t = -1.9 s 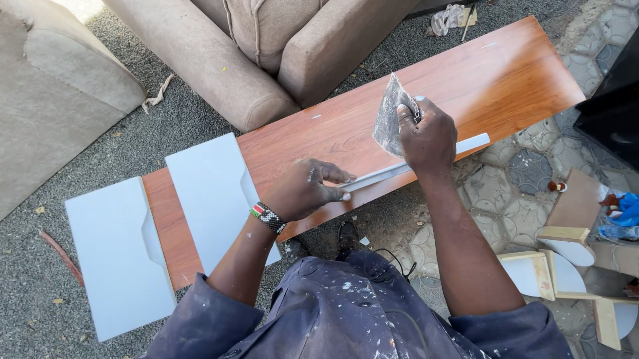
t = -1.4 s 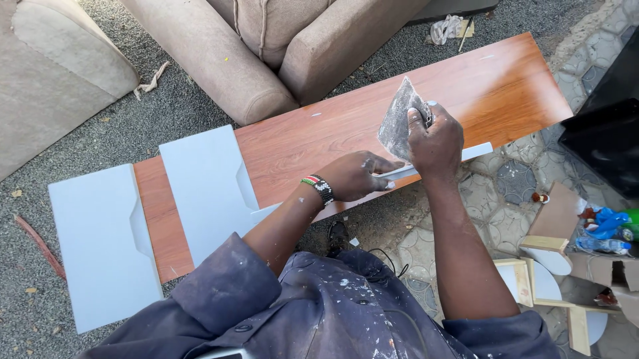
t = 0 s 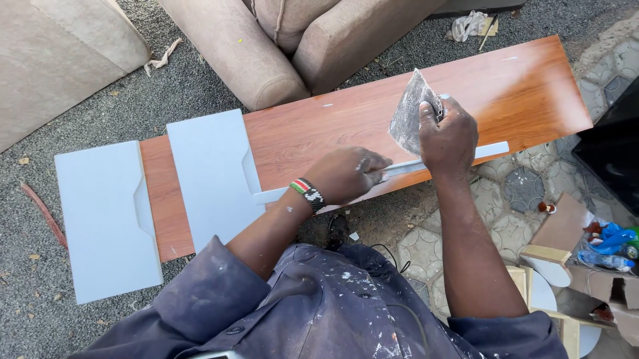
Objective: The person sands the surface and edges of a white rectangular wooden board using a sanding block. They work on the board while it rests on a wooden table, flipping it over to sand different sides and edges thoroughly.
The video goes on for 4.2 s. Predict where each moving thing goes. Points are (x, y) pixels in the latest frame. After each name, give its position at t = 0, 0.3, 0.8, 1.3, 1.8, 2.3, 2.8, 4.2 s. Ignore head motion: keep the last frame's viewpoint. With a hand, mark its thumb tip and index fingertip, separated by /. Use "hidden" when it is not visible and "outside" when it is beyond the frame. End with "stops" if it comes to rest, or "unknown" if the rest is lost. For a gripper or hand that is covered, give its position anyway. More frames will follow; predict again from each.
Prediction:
left hand: (384, 172)/(391, 167) (387, 173)/(393, 166) (357, 173)/(362, 177) (407, 158)/(407, 156) (395, 137)/(398, 143) (380, 173)/(388, 167) (376, 166)/(369, 162) (360, 177)/(359, 169)

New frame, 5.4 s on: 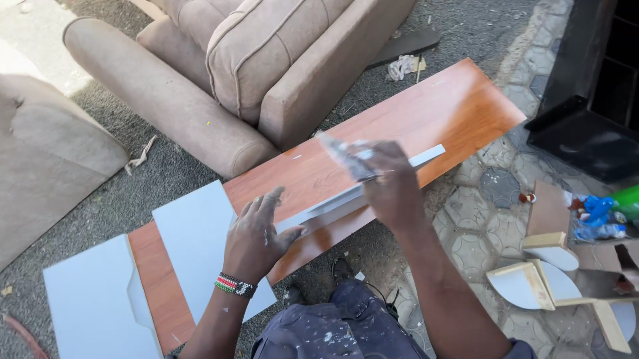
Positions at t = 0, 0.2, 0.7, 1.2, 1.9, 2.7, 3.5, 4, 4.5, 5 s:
white rectangular board with handle notch: (326, 209) (366, 185) (359, 191) (324, 216) (323, 205) (321, 198) (333, 197) (328, 206) (322, 220) (328, 207)
worn gray sandpaper pad: (346, 158) (308, 220) (298, 222) (335, 202) (370, 179) (368, 197) (317, 231) (331, 174) (358, 190) (367, 182)
left hand: (301, 231)/(282, 190) (286, 225)/(263, 175) (294, 225)/(259, 183) (300, 231)/(253, 175) (282, 201)/(280, 207) (278, 182)/(279, 186) (287, 196)/(288, 189) (306, 206)/(288, 207) (300, 216)/(281, 185) (305, 219)/(278, 181)
right hand: (357, 160)/(350, 152) (326, 218)/(311, 213) (315, 213)/(307, 213) (348, 194)/(340, 196) (369, 199)/(353, 187) (368, 176)/(372, 170) (307, 227)/(302, 219) (331, 174)/(338, 175) (336, 204)/(320, 209) (359, 193)/(343, 194)

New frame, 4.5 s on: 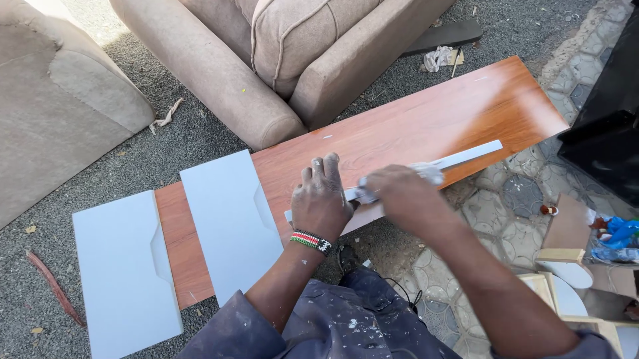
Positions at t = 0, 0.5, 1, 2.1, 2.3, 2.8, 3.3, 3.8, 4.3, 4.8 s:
white rectangular board with handle notch: (369, 202) (377, 190) (372, 197) (385, 196) (396, 190) (407, 190) (401, 180) (422, 172) (400, 173) (399, 173)
worn gray sandpaper pad: (409, 177) (420, 170) (414, 173) (428, 178) (450, 170) (455, 159) (492, 192) (436, 195) (432, 192) (430, 192)
left hand: (346, 196)/(333, 162) (349, 200)/(330, 158) (337, 191)/(331, 156) (377, 191)/(377, 191) (384, 185)/(376, 189) (415, 178)/(416, 169) (394, 176)/(406, 169) (422, 168)/(430, 160) (390, 174)/(391, 165) (399, 161)/(385, 165)
right hand: (385, 188)/(365, 191) (410, 180)/(391, 179) (390, 183)/(374, 187) (420, 202)/(395, 174) (432, 193)/(418, 158) (417, 171)/(412, 148) (481, 177)/(471, 171) (432, 192)/(430, 190) (430, 187)/(426, 188) (428, 189)/(425, 189)

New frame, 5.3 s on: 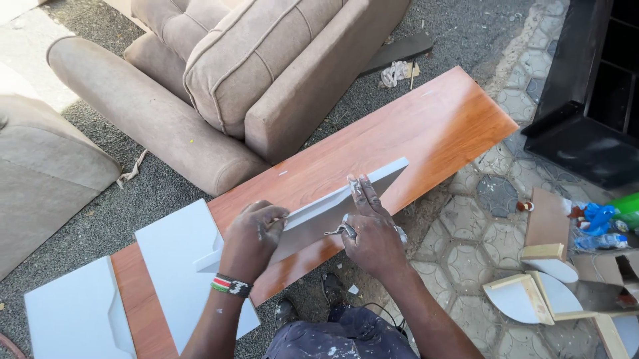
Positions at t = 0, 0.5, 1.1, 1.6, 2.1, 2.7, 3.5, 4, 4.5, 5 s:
white rectangular board with handle notch: (308, 219) (304, 223) (303, 218) (316, 215) (295, 234) (308, 225) (312, 217) (328, 211) (327, 217) (332, 216)
worn gray sandpaper pad: (345, 230) (365, 227) (343, 222) (263, 259) (317, 249) (335, 241) (330, 239) (358, 225) (361, 233) (362, 234)
left hand: (285, 223)/(288, 216) (277, 227)/(274, 226) (256, 204)/(255, 226) (226, 217)/(227, 205) (260, 215)/(250, 225) (253, 209)/(260, 206) (287, 207)/(290, 209) (327, 203)/(318, 195) (324, 204)/(323, 202) (336, 202)/(335, 202)
right hand: (343, 229)/(345, 229) (363, 227)/(369, 232) (334, 225)/(341, 219) (257, 277)/(257, 259) (310, 256)/(316, 242) (328, 248)/(346, 244) (326, 244)/(331, 234) (347, 233)/(358, 225) (350, 240)/(358, 234) (356, 239)/(371, 237)

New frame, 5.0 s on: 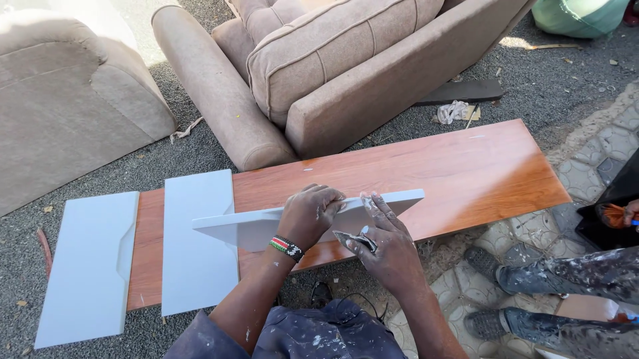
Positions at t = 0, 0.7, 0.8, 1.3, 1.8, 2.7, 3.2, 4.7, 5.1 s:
white rectangular board with handle notch: (334, 215) (334, 219) (334, 219) (335, 217) (331, 218) (325, 214) (319, 204) (328, 197) (327, 210)
worn gray sandpaper pad: (356, 241) (414, 229) (409, 226) (436, 203) (435, 197) (373, 228) (349, 208) (413, 195) (398, 173)
left hand: (342, 204)/(341, 204) (334, 193)/(337, 186) (339, 196)/(338, 195) (344, 196)/(332, 205) (337, 190)/(337, 197) (338, 183)/(330, 195) (334, 169)/(329, 181) (336, 164)/(337, 164) (335, 186)/(339, 178)
right hand: (348, 244)/(365, 248) (408, 224)/(422, 231) (400, 220)/(415, 226) (424, 216)/(434, 202) (434, 212)/(440, 194) (372, 225)/(381, 233) (351, 211)/(351, 204) (434, 182)/(451, 188) (367, 194)/(360, 171)

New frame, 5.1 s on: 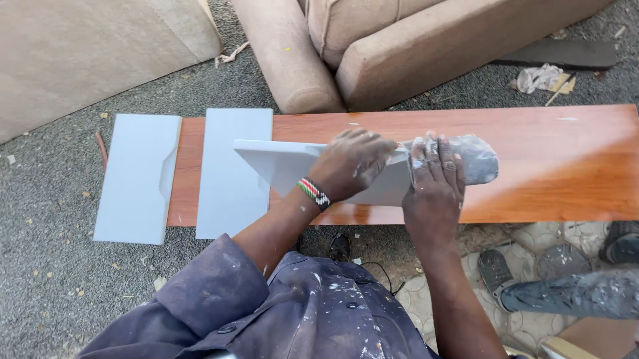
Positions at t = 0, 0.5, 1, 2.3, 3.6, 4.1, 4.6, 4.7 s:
white rectangular board with handle notch: (369, 184) (349, 182) (346, 183) (339, 166) (330, 172) (338, 173) (345, 179) (347, 180)
worn gray sandpaper pad: (465, 160) (438, 169) (432, 165) (469, 168) (403, 177) (368, 156) (358, 152) (369, 152)
left hand: (384, 160)/(391, 152) (290, 167)/(276, 156) (291, 169)/(262, 159) (306, 161)/(302, 146) (302, 160)/(299, 149) (314, 155)/(320, 152) (334, 166)/(335, 163) (334, 165)/(337, 164)
right hand: (420, 175)/(418, 146) (396, 168)/(400, 166) (435, 171)/(434, 178) (399, 156)/(410, 144) (399, 172)/(407, 163) (372, 159)/(368, 153) (374, 166)/(357, 150) (382, 168)/(367, 148)

